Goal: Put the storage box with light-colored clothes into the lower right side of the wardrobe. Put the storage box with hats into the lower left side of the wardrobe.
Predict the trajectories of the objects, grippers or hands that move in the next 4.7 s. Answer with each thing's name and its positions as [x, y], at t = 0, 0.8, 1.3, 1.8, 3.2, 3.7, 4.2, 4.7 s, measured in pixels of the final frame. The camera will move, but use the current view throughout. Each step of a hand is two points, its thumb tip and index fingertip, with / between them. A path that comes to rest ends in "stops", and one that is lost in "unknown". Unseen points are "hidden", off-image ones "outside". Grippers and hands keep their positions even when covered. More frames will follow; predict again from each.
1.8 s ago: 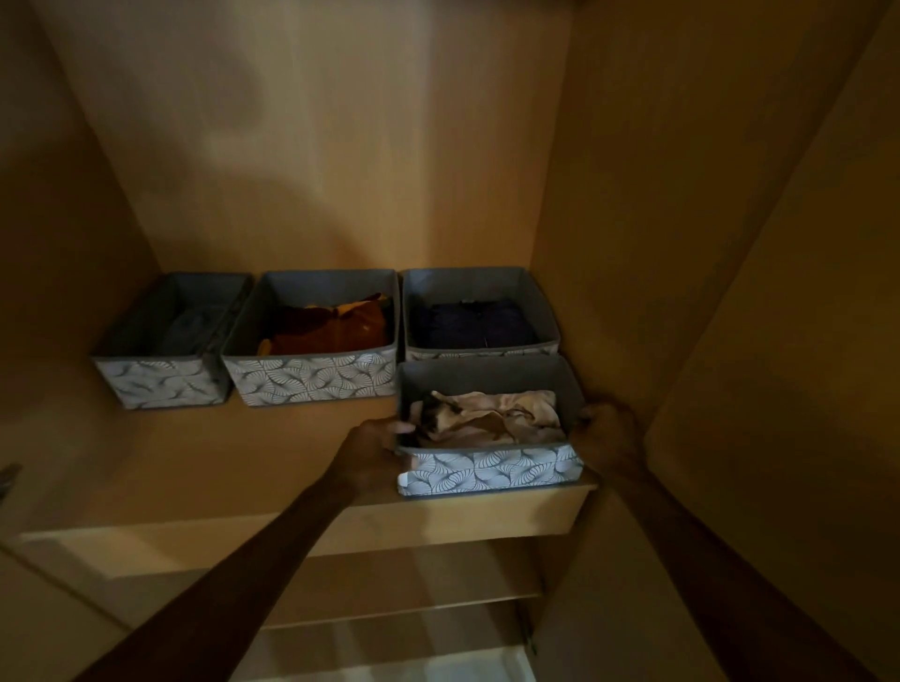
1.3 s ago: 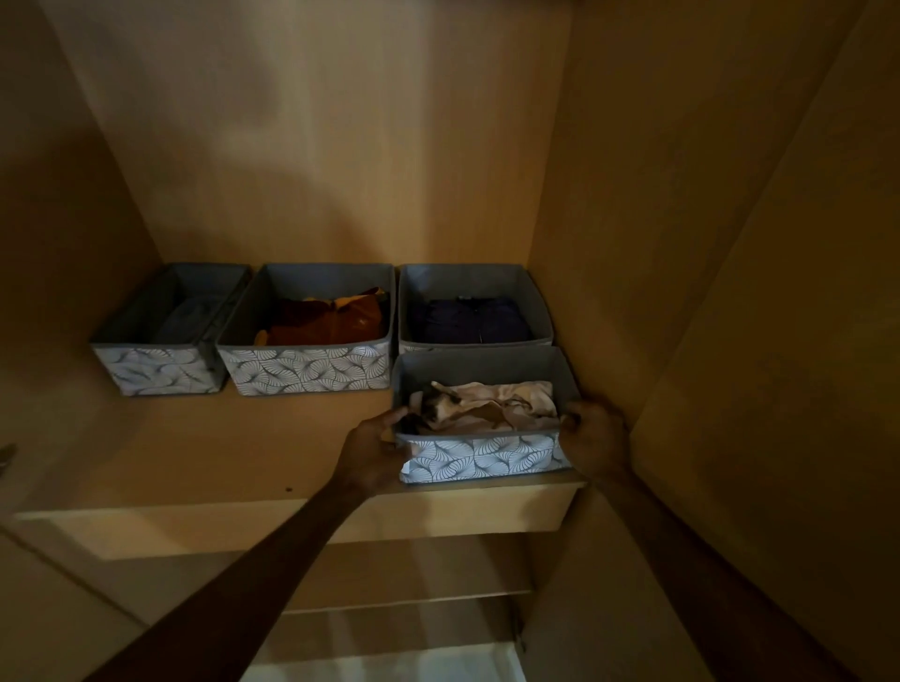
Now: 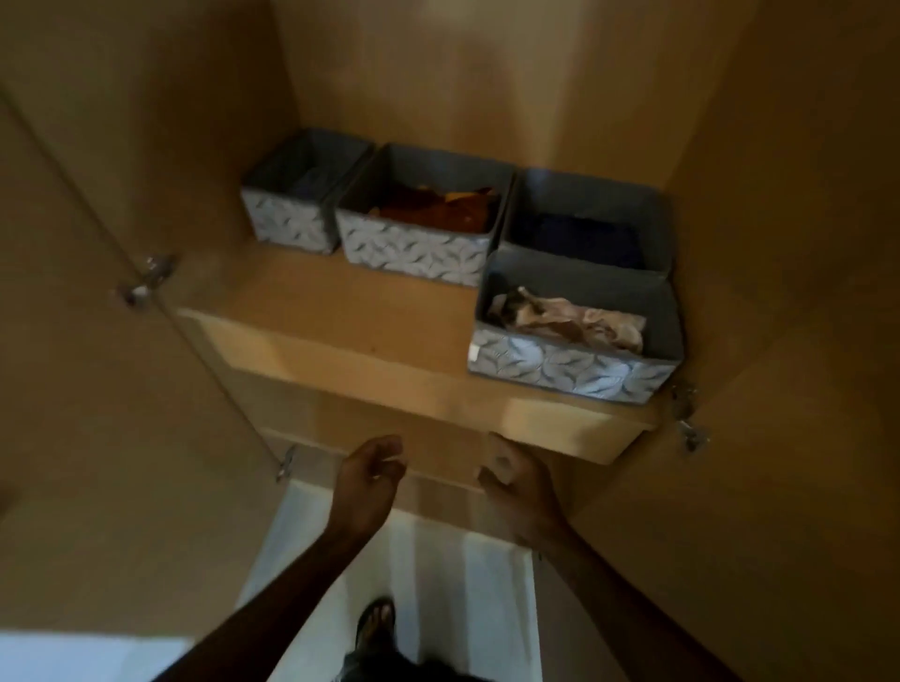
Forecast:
left hand: [400, 462]/[401, 443] outside unknown
right hand: [477, 471]/[488, 435] outside unknown

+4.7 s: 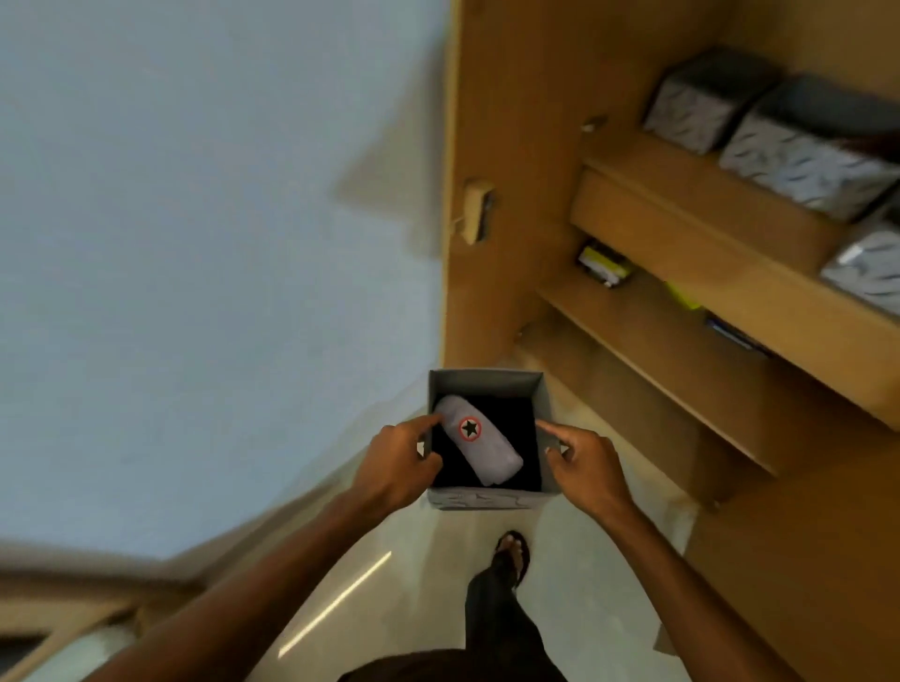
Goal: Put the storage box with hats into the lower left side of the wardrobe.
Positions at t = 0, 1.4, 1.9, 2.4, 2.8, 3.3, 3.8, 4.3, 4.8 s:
small patterned storage box with star-logo hat: [488, 437] [675, 149] [664, 143] [662, 125] [659, 123] [658, 125] stops
left hand: [435, 457]/[442, 414] [661, 146]/[657, 129] [614, 179]/[641, 141] [626, 165]/[652, 101] [623, 158]/[643, 101] [631, 153]/[640, 107] [658, 147]/[663, 135] [623, 228]/[629, 218] [560, 316]/[559, 307]
right hand: [553, 448]/[537, 418] [691, 140]/[715, 138] [688, 158]/[685, 144] [667, 166]/[678, 117] [655, 166]/[669, 111] [661, 163]/[671, 119] [712, 161]/[716, 146] [679, 240]/[675, 233] [626, 325]/[620, 315]

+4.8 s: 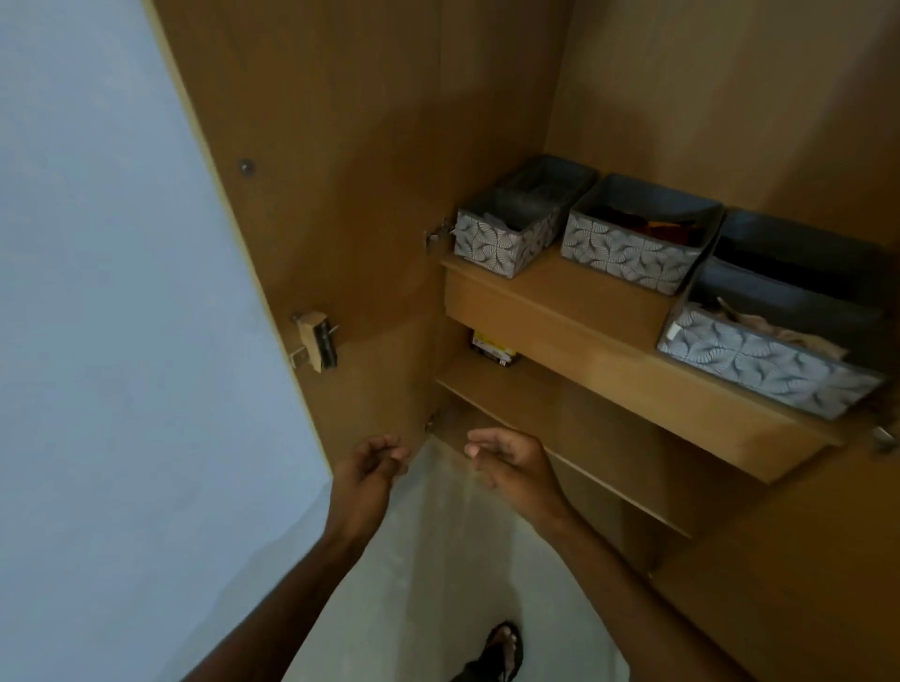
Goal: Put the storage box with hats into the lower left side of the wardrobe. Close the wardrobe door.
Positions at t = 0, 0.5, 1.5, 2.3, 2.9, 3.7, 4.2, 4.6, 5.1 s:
right wooden wardrobe door: [802, 591] [802, 591] outside outside outside outside outside outside outside
left hand: [399, 452]/[401, 439] [550, 619]/[555, 592] outside [856, 562]/[799, 464] [680, 324]/[652, 296] [642, 236]/[666, 234] [647, 237]/[665, 227] [577, 298]/[578, 286] [350, 304]/[348, 289]
right hand: [470, 450]/[466, 437] [655, 669]/[642, 635] outside [767, 499]/[773, 501] [656, 353]/[663, 361] [650, 271]/[652, 273] [652, 268]/[653, 270] [635, 306]/[636, 299] [428, 310]/[424, 299]

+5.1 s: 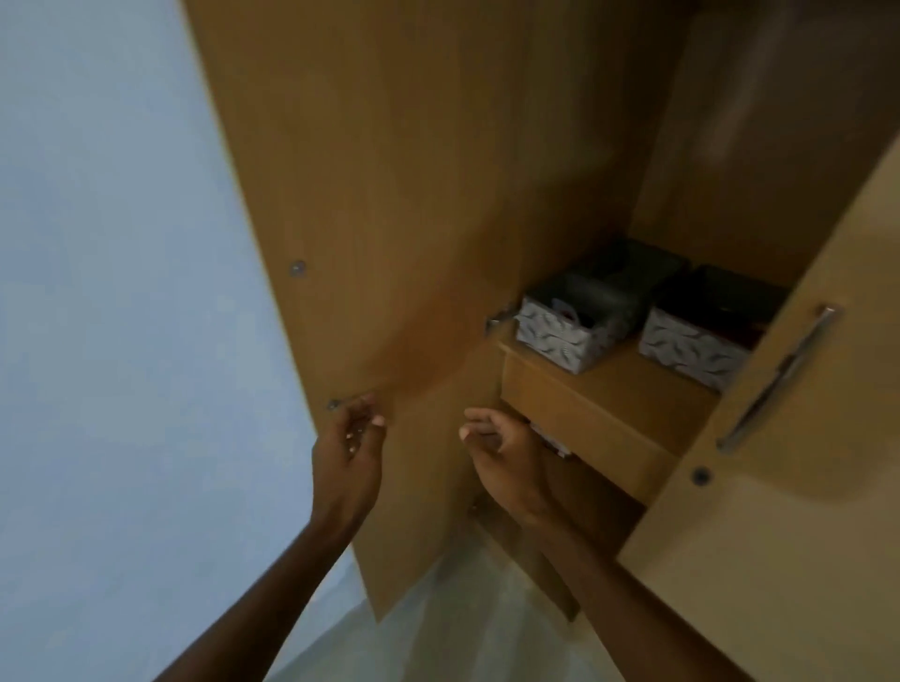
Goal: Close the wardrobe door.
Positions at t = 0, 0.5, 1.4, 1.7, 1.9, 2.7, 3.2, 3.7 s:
left wooden wardrobe door: [394, 267] [432, 246] [549, 251] [583, 244] [602, 228] [627, 204] [635, 198] [643, 237]
left hand: [377, 415]/[378, 398] [270, 327]/[282, 306] [466, 375]/[477, 383] [557, 384]/[569, 394] [604, 378]/[612, 391] [702, 346]/[706, 360] [712, 338]/[718, 347] [643, 380]/[644, 368]
right hand: [464, 428]/[462, 413] [337, 358]/[341, 340] [501, 358]/[517, 312] [613, 366]/[642, 315] [663, 368]/[697, 309] [744, 357]/[800, 275] [753, 351]/[799, 286] [715, 418]/[755, 369]

